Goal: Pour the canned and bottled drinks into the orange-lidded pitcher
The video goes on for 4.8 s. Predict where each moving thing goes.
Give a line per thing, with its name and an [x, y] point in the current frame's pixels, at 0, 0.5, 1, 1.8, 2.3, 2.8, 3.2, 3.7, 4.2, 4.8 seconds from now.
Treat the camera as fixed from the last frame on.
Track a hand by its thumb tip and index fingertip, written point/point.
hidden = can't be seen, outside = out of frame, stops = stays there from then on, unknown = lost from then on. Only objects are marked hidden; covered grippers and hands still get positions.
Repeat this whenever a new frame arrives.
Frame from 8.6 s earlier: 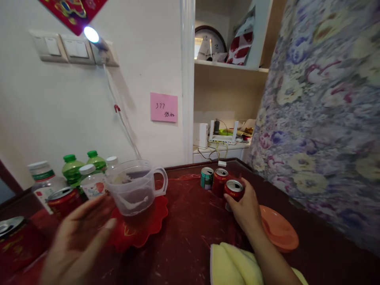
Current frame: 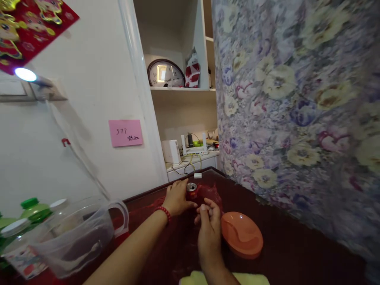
red drink can: [192, 194] [194, 198] [180, 208] [61, 221] outside [31, 223] [34, 222] [42, 221] [43, 220] [46, 221]
left hand: [194, 206]/[190, 181] [195, 206]/[194, 187] [185, 217]/[176, 187] [71, 239]/[91, 206] outside/[16, 213] [11, 249]/[46, 210] [9, 247]/[47, 211] [11, 239]/[53, 208] [16, 234]/[53, 209] [21, 226]/[61, 206]
right hand: [205, 204]/[205, 200] [203, 208]/[209, 199] [176, 227]/[187, 204] [175, 228]/[177, 217] unknown

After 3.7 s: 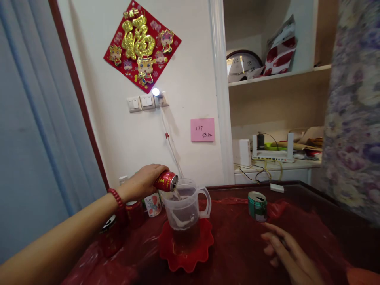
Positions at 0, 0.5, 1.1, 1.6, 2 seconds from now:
left hand: [155, 186]/[169, 174] [156, 184]/[169, 175] [158, 180]/[173, 175] [158, 178]/[175, 174] [161, 177]/[177, 174]

